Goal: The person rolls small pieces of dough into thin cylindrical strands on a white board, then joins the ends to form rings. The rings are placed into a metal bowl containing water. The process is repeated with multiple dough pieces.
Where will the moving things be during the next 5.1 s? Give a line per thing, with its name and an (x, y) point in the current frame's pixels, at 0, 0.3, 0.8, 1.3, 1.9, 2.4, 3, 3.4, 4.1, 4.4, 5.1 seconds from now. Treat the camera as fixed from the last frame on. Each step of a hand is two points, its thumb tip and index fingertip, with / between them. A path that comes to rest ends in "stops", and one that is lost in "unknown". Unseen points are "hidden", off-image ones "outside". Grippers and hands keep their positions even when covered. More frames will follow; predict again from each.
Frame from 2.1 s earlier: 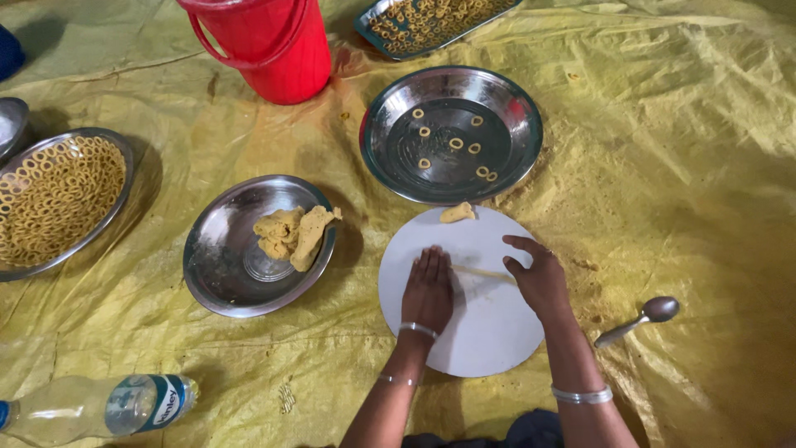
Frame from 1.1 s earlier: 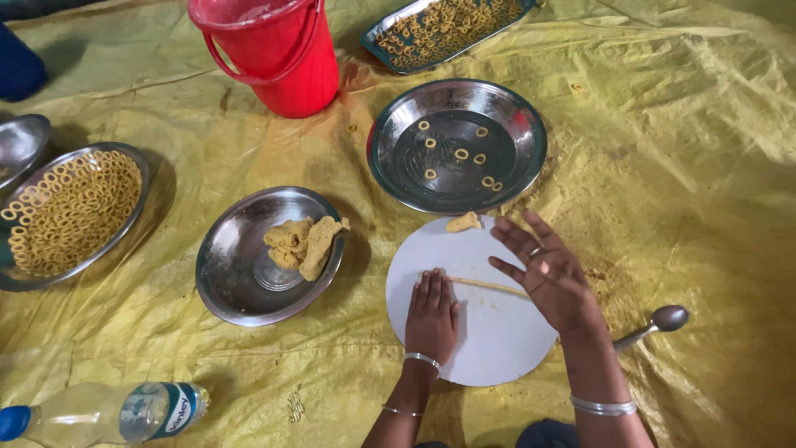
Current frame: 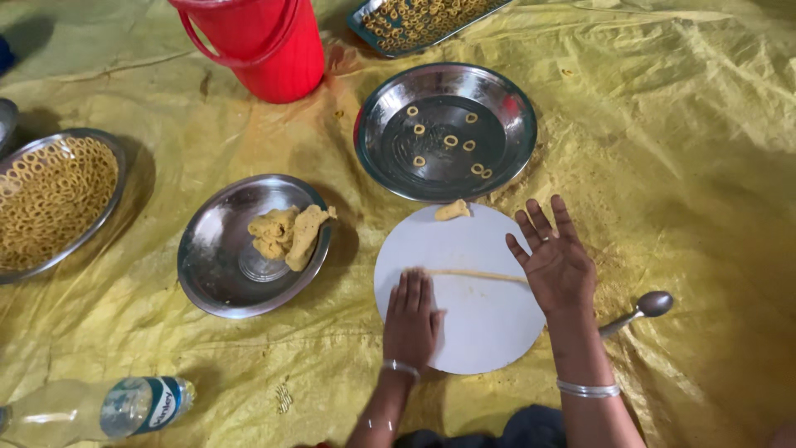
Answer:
thin dough strand: (470, 273) (470, 279) (472, 289) (470, 293) (471, 286) (472, 284) (455, 281) (446, 283) (462, 281) (462, 274) (454, 253)
left hand: (443, 309)/(426, 275) (486, 314)/(457, 270) (486, 329)/(457, 284) (465, 333)/(433, 285) (449, 322)/(409, 280) (444, 324)/(409, 283) (403, 273)/(402, 271) (411, 239)/(414, 230) (456, 286)/(468, 284) (437, 250)/(438, 239) (444, 237)/(450, 241)
right hand: (567, 238)/(555, 199) (570, 233)/(562, 199) (560, 232)/(560, 200) (560, 234)/(561, 205) (561, 236)/(561, 208) (557, 239)/(556, 209) (480, 261)/(478, 242) (463, 266)/(460, 245) (465, 269)/(464, 254) (475, 261)/(475, 246) (467, 258)/(462, 250)

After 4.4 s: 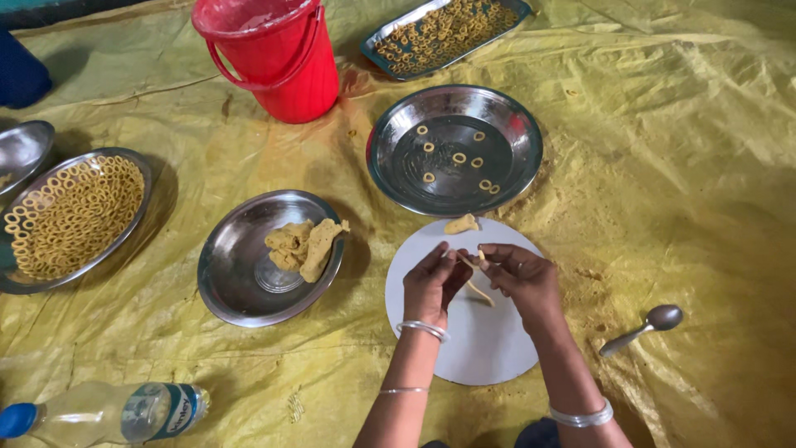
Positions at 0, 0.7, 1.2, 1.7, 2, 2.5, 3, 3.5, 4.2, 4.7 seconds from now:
thin dough strand: (471, 280) (463, 260) (461, 279) (455, 278) (456, 278) (458, 275) (458, 277) (459, 281) (468, 300) (468, 293)
small dough ring: hidden hidden hidden hidden hidden hidden hidden (450, 305) (441, 249) (466, 189)
left hand: (447, 257)/(448, 247) (454, 244)/(459, 248) (453, 269)/(458, 274) (451, 279)/(455, 284) (452, 280)/(453, 287) (456, 294)/(459, 296) (453, 305)/(449, 307) (451, 301)/(449, 307) (433, 238)/(424, 255) (440, 268)/(450, 251)
right hand: (484, 267)/(483, 252) (476, 264)/(471, 257) (466, 283)/(469, 272) (462, 283)/(467, 270) (465, 282)/(469, 271) (467, 288)/(467, 278) (463, 301)/(458, 294) (476, 286)/(469, 282) (477, 285)/(476, 273) (477, 323)/(485, 303)

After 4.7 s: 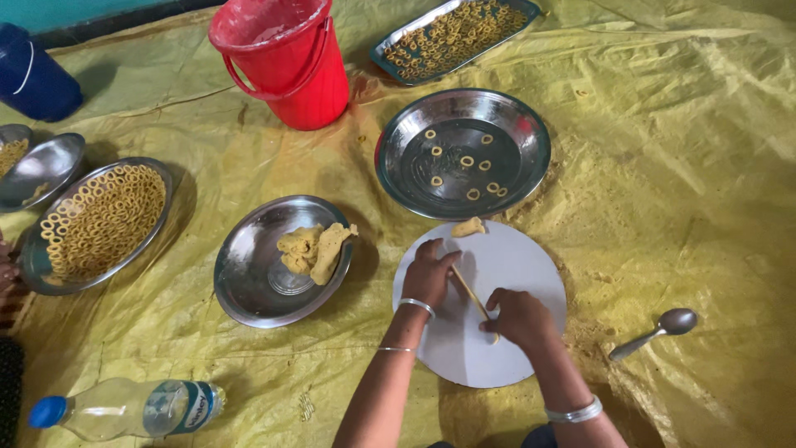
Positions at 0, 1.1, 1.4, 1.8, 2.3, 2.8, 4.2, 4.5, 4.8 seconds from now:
thin dough strand: (474, 299) (474, 287) (481, 313) (478, 279) (480, 297) (475, 289) (478, 290) (486, 285) (479, 298)
left hand: (446, 272)/(457, 255) (491, 308)/(466, 259) (482, 359)/(461, 306) (497, 293)/(464, 252) (480, 309)/(458, 269) (515, 339)/(487, 292) (535, 331)/(516, 280) (570, 276)/(549, 228) (559, 304)/(542, 252)
right hand: (483, 328)/(492, 308) (512, 287)/(516, 274) (510, 284)/(513, 273) (511, 285)/(511, 273) (537, 262)/(533, 250) (540, 262)/(534, 248) (572, 248)/(581, 236) (618, 258)/(635, 252) (619, 259)/(628, 254)

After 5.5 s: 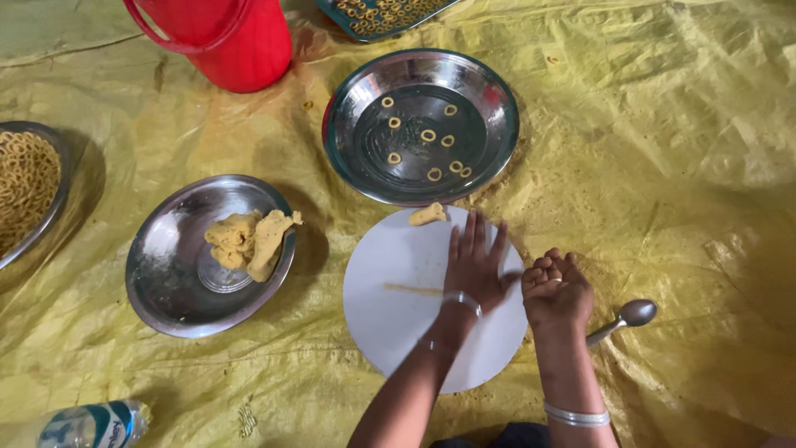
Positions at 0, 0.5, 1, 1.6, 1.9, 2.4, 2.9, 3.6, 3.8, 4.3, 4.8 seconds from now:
thin dough strand: (439, 292) (429, 301) (441, 293) (439, 308) (442, 282) (433, 299) (430, 288) (428, 271) (428, 287) (428, 276) (434, 275)
left hand: (519, 275)/(500, 222) (513, 307)/(498, 249) (470, 298)/(438, 247) (464, 327)/(439, 272) (461, 272)/(424, 226) (441, 296)/(409, 252) (478, 355)/(453, 295) (476, 313)/(453, 264) (477, 342)/(456, 292) (466, 333)/(451, 284) (446, 295)/(429, 259)
right hand: (569, 256)/(565, 253) (563, 261)/(559, 257) (557, 262)/(553, 256) (555, 262)/(551, 255) (554, 262)/(552, 256) (546, 264)/(546, 258) (547, 263)/(546, 257) (543, 269)/(541, 263) (543, 259)/(540, 255) (550, 261)/(549, 255) (543, 267)/(542, 259)

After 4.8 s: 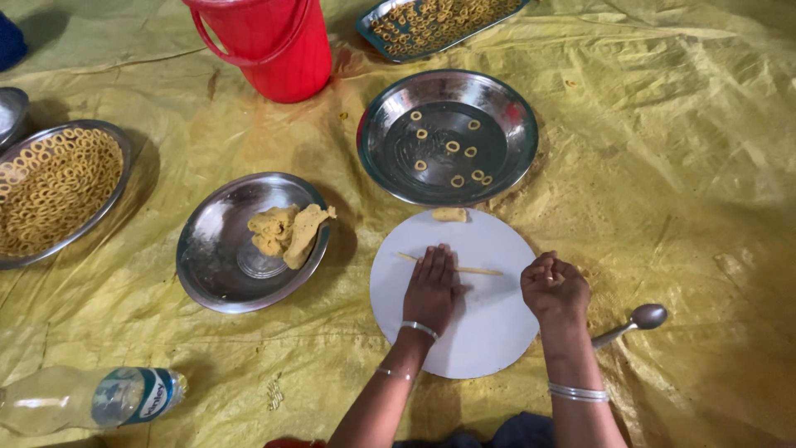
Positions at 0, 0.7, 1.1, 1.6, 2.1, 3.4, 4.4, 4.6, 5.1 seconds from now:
left hand: (465, 286)/(449, 253) (461, 291)/(437, 251) (447, 310)/(453, 286) (451, 270)/(455, 268) (452, 243)/(452, 240) (455, 265)/(451, 253) (457, 284)/(458, 252) (453, 283)/(456, 254) (447, 292)/(452, 260)
right hand: (557, 264)/(556, 256) (553, 248)/(549, 239) (486, 284)/(486, 264) (478, 285)/(476, 275) (480, 259)/(475, 254) (463, 269)/(467, 248) (465, 280)/(458, 269) (464, 277)/(459, 268) (463, 287)/(451, 279)

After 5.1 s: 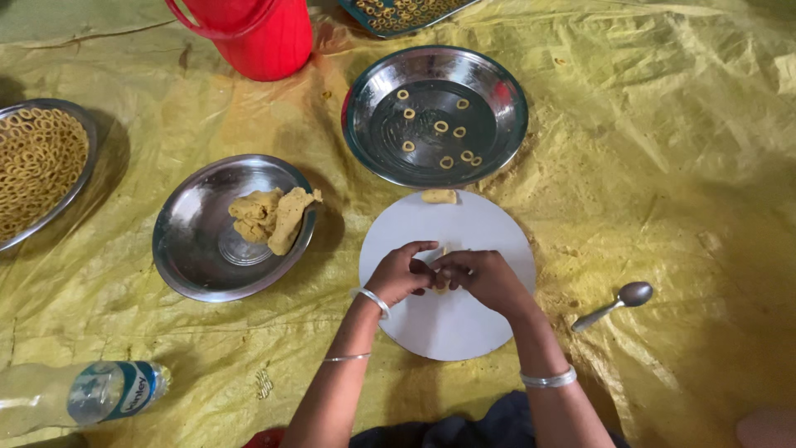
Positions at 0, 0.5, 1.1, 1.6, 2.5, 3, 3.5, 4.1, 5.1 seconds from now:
thin dough strand: (445, 258) (462, 284) (460, 287) (460, 287) (457, 285) (445, 282) (446, 269) (447, 270) (434, 265)
small dough ring: (440, 285) (431, 286) (427, 291) (423, 240) (420, 121) stops
left hand: (432, 280)/(437, 248) (433, 275)/(433, 276) (426, 280)/(431, 276) (422, 231)/(423, 218) (436, 261)/(443, 256) (411, 263)/(415, 263) (417, 257)/(416, 236) (462, 309)/(443, 254) (510, 273)/(492, 216)
right hand: (447, 275)/(436, 267) (457, 265)/(451, 248) (470, 255)/(463, 237) (474, 258)/(465, 239) (461, 303)/(474, 280) (460, 309)/(464, 279) (483, 260)/(483, 248) (488, 250)/(488, 235) (527, 230)/(530, 206)

